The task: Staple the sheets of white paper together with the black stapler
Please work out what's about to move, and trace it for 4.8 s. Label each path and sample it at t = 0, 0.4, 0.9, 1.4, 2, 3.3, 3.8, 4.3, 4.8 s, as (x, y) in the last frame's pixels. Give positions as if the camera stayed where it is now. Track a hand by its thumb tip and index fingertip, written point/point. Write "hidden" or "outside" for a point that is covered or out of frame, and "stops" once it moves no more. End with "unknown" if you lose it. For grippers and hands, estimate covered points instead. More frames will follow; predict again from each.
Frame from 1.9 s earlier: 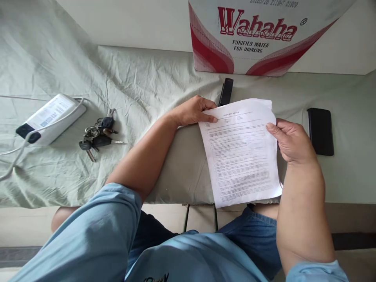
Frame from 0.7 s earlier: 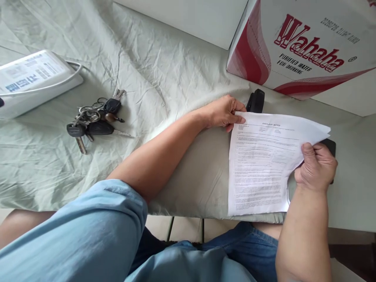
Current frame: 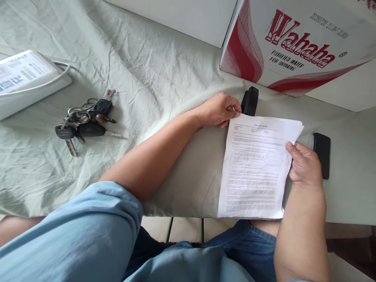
stack of white printed paper sheets: (257, 166) (254, 171) (254, 174) (254, 168) (252, 172) (257, 169) (259, 180) (260, 173) (261, 169)
left hand: (235, 117)/(236, 121) (232, 115)/(234, 119) (235, 110)/(240, 112) (232, 112)/(238, 117) (231, 114)/(235, 119) (233, 116)/(250, 112) (239, 98)/(240, 104) (241, 124)/(238, 123) (258, 115)/(227, 118)
right hand: (283, 142)/(281, 144) (275, 145)/(277, 148) (275, 147)/(279, 150) (278, 142)/(281, 145) (272, 142)/(279, 148) (282, 139)/(285, 149) (290, 152)/(286, 148) (291, 147)/(291, 143) (287, 144)/(289, 142)

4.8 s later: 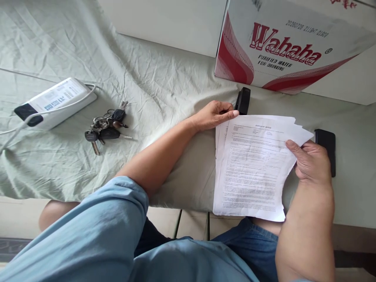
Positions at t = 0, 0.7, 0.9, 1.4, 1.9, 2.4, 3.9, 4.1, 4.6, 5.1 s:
stack of white printed paper sheets: (256, 166) (253, 171) (253, 167) (291, 89) (291, 109) (292, 115) (291, 112) (272, 112) (248, 164) (247, 170)
left hand: (247, 114)/(222, 118) (245, 121)/(226, 126) (233, 125)/(225, 127) (226, 87)/(227, 96) (228, 121)/(228, 108) (222, 127)/(226, 113) unknown
right hand: (283, 141)/(287, 139) (280, 139)/(279, 137) (284, 141)/(281, 137) (303, 143)/(297, 134) (290, 147)/(308, 135) (286, 157)/(312, 129) (291, 147)/(308, 131) (284, 149)/(293, 139) (278, 145)/(279, 140) (268, 141)/(273, 152)

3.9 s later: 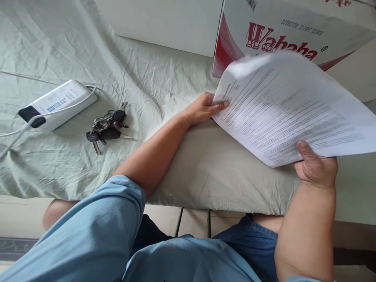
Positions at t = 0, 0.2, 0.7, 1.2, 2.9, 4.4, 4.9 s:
stack of white printed paper sheets: (288, 110) (269, 110) (246, 162) (245, 168) (250, 162) (251, 159) (247, 167)
right hand: (288, 145)/(305, 128) (282, 146)/(291, 137) (276, 143)/(277, 137) (266, 139)/(271, 150) (272, 135)/(276, 141) (280, 137)/(281, 135) (279, 142)/(278, 141)

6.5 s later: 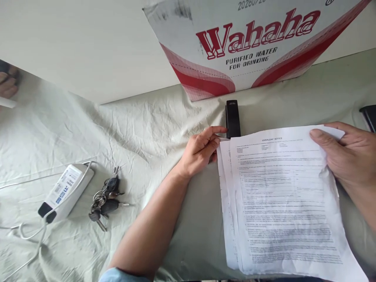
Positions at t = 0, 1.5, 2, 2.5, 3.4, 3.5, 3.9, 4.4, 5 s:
stack of white printed paper sheets: (283, 200) (277, 198) (273, 194) (271, 196) (270, 189) (267, 193) (268, 194) (269, 208) (269, 208)
left hand: (222, 136)/(227, 135) (234, 146)/(227, 144) (238, 151)/(229, 136) (239, 148)/(230, 137) (237, 155)/(224, 141) (242, 160)/(229, 151) (247, 152)/(214, 156) (251, 162)/(214, 159) (253, 162)/(215, 159)
right hand: (305, 130)/(310, 128) (302, 130)/(313, 117) unknown

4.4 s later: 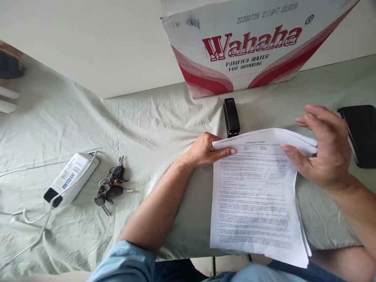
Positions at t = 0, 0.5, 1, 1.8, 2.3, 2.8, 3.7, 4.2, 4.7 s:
stack of white printed paper sheets: (257, 194) (257, 196) (258, 195) (264, 200) (266, 191) (269, 193) (271, 188) (292, 222) (269, 185)
left hand: (243, 156)/(210, 153) (245, 156)/(212, 153) (242, 154)/(213, 154) (229, 140)/(227, 145) (223, 135)/(223, 141) (221, 136)/(223, 135) (212, 134)/(234, 126) (217, 132)/(227, 120) (236, 143)/(211, 150)
right hand: (278, 147)/(301, 118) (278, 141)/(279, 135) (285, 138)/(284, 141) (273, 141)/(277, 145) (283, 134)/(286, 133) unknown

